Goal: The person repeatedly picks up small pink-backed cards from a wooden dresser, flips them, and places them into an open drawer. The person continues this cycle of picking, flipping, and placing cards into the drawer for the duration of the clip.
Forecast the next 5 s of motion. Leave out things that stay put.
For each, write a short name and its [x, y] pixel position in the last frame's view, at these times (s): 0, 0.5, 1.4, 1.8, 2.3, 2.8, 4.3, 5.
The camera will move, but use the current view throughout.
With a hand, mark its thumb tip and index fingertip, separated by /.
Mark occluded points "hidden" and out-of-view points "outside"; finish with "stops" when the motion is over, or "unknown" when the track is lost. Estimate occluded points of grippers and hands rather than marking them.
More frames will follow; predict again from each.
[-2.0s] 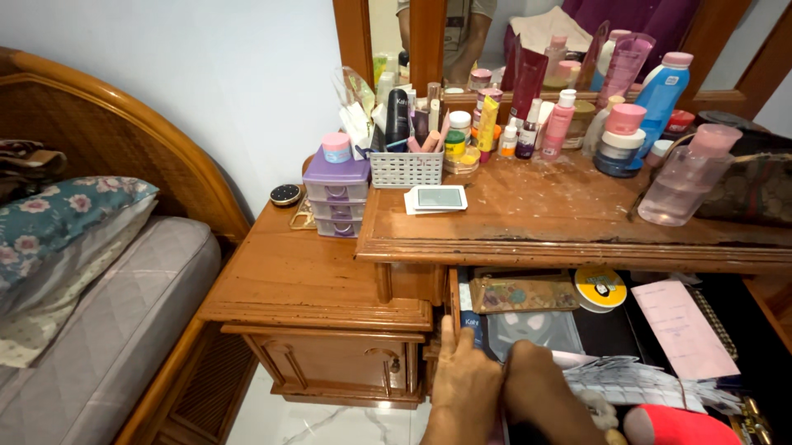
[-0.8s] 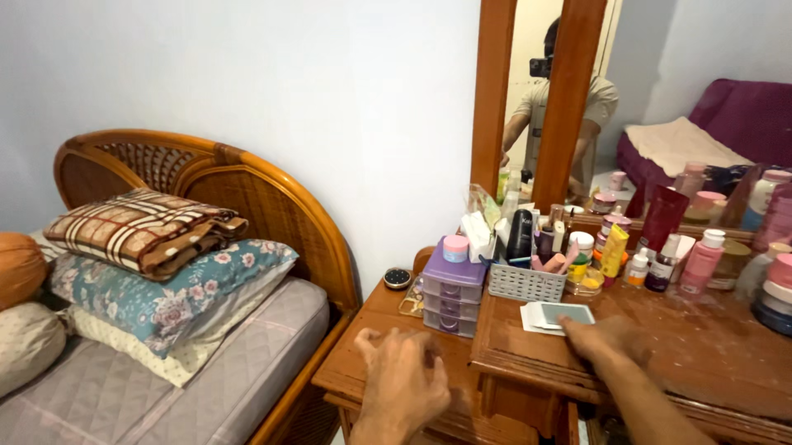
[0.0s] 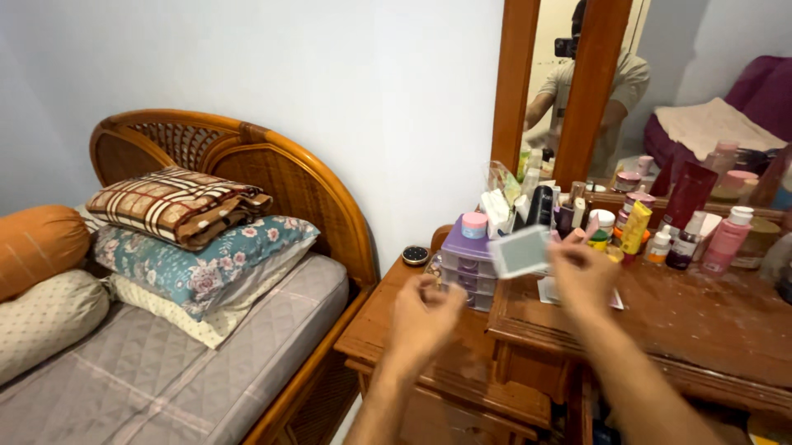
gray-backed playing card: [521, 252] [363, 253] [316, 293] [351, 282] [389, 303] [537, 365] hidden hidden
left hand: [458, 293]/[437, 284] [341, 271]/[348, 256] [296, 262]/[306, 244] [337, 274]/[338, 268] [369, 274]/[378, 267] [524, 346]/[519, 333] outside outside/[598, 431]
right hand: [552, 249]/[555, 248] [353, 265]/[370, 239] [323, 284]/[326, 275] [363, 281]/[363, 280] [385, 282]/[387, 276] [538, 348]/[536, 345] outside [628, 411]/[636, 425]

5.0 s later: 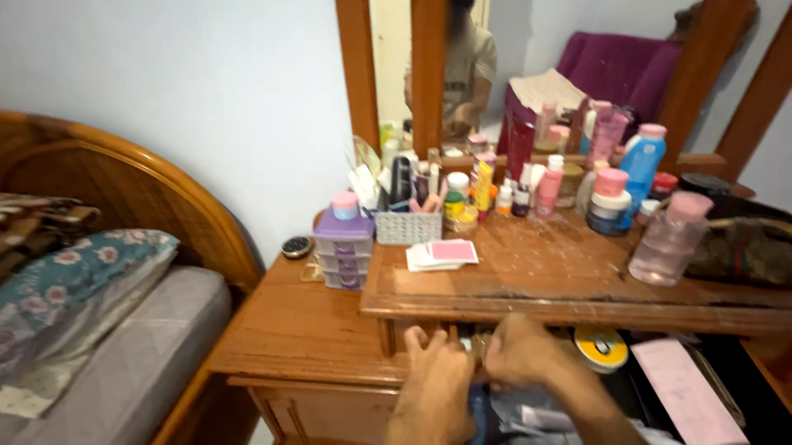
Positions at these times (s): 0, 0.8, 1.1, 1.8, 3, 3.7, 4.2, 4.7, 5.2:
pink-backed playing card: [452, 251] [461, 254] [462, 238] [264, 273] [228, 270] [206, 289] [193, 272] [192, 292] [184, 301]
left hand: [456, 402]/[464, 380] [343, 322]/[345, 305] [343, 304]/[339, 292] [246, 276]/[251, 269] [205, 276]/[190, 273] [195, 281]/[191, 267] [180, 283]/[167, 282] [161, 299]/[159, 287] [156, 303]/[154, 284]
right hand: [493, 352]/[500, 362] [460, 267]/[487, 267] [477, 240]/[487, 238] [278, 294]/[281, 275] [232, 277]/[237, 274] [219, 303]/[216, 295] [197, 273]/[207, 262] [195, 286]/[204, 279] [211, 304]/[211, 307]

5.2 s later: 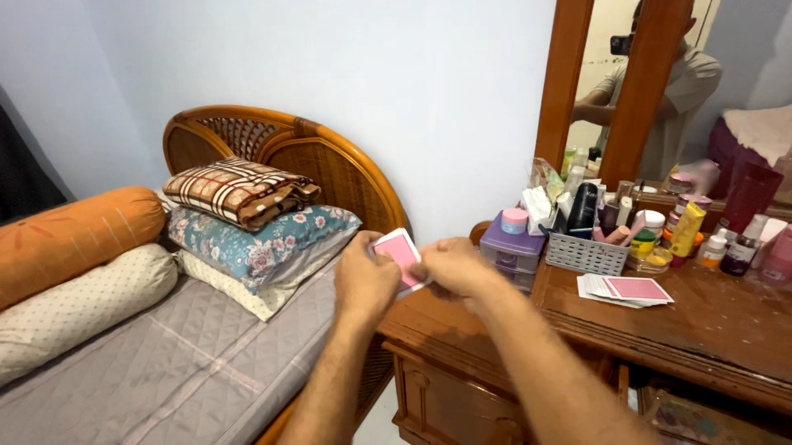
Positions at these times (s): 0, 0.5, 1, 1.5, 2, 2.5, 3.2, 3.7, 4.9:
pink-backed playing card: [400, 261] [414, 270] [419, 283] [451, 280] [630, 392] outside hidden hidden hidden
left hand: [386, 256]/[384, 243] [391, 259]/[398, 260] [398, 259]/[401, 247] [447, 271]/[438, 275] [623, 371]/[613, 345] outside outside outside [504, 354]/[509, 351]
right hand: [415, 269]/[412, 272] [420, 263]/[415, 257] [425, 285]/[420, 281] [458, 264]/[455, 265] [629, 369]/[635, 367] outside outside outside [613, 295]/[679, 292]

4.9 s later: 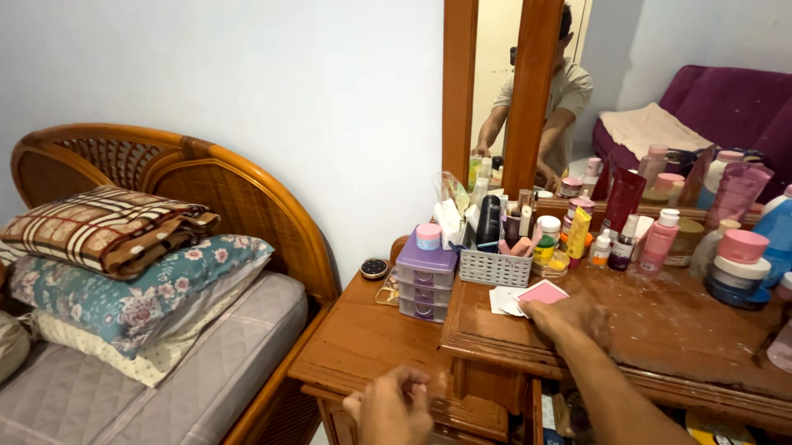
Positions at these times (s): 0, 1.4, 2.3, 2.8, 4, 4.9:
pink-backed playing card: [542, 295] [309, 281] [359, 287] [406, 262] [558, 378] hidden
left hand: [422, 392]/[427, 387] [287, 286]/[268, 278] [336, 262]/[317, 243] [392, 265]/[367, 251] [558, 364]/[539, 338] outside
right hand: [523, 306]/[579, 294] [315, 264]/[329, 252] [366, 267]/[363, 265] [416, 248]/[413, 255] [577, 366]/[573, 362] outside

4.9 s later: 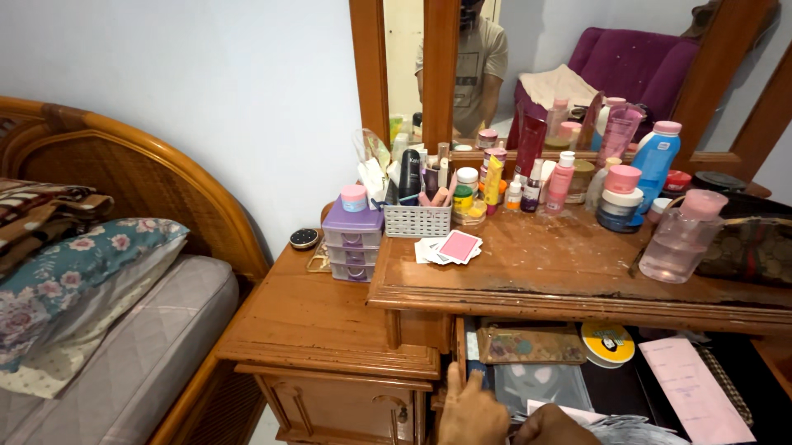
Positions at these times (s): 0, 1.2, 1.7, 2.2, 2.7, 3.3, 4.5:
pink-backed playing card: [459, 246] [459, 246] [459, 246] [459, 246] [459, 246] [469, 245] [336, 273]
brown patterned pouch: [530, 344] [522, 339] [511, 339] [511, 336] hidden hidden [565, 383]
left hand: [498, 434]/[480, 435] [518, 367]/[500, 351] [512, 362]/[478, 343] [495, 346]/[488, 332] [399, 295]/[392, 287] [372, 296]/[367, 287] [314, 234]/[319, 233]
right hand: outside [565, 351]/[576, 346] [551, 351]/[554, 347] [552, 357]/[553, 357] [463, 264]/[479, 266] [476, 251]/[484, 264] [337, 273]/[330, 259]

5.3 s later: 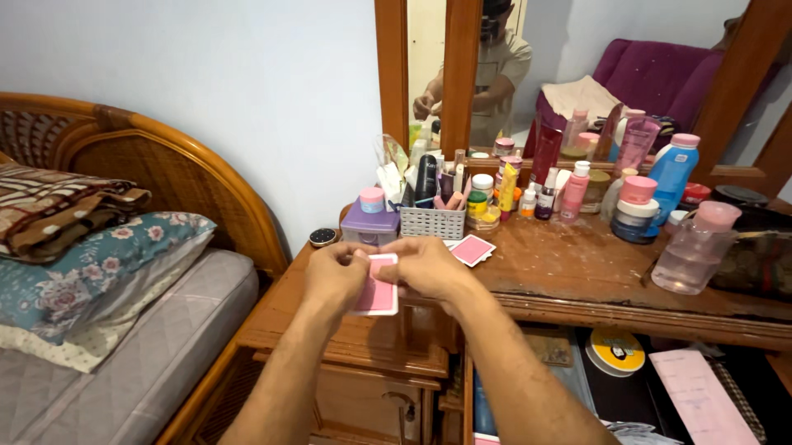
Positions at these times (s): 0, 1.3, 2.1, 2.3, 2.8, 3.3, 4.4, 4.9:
pink-backed playing card: [376, 286] [378, 275] [395, 291] [424, 299] [507, 395] outside hidden hidden
left hand: [364, 253]/[369, 253] [358, 249]/[349, 243] [386, 268]/[387, 254] [419, 289]/[409, 268] [499, 382]/[487, 352] [502, 424]/[495, 418] [430, 290]/[435, 286] [391, 279]/[394, 271]
right hand: [379, 271]/[377, 261] [385, 271]/[379, 262] [400, 282]/[396, 269] [432, 286]/[436, 274] [514, 381]/[522, 377] outside [513, 268]/[538, 289] [478, 263]/[508, 265]

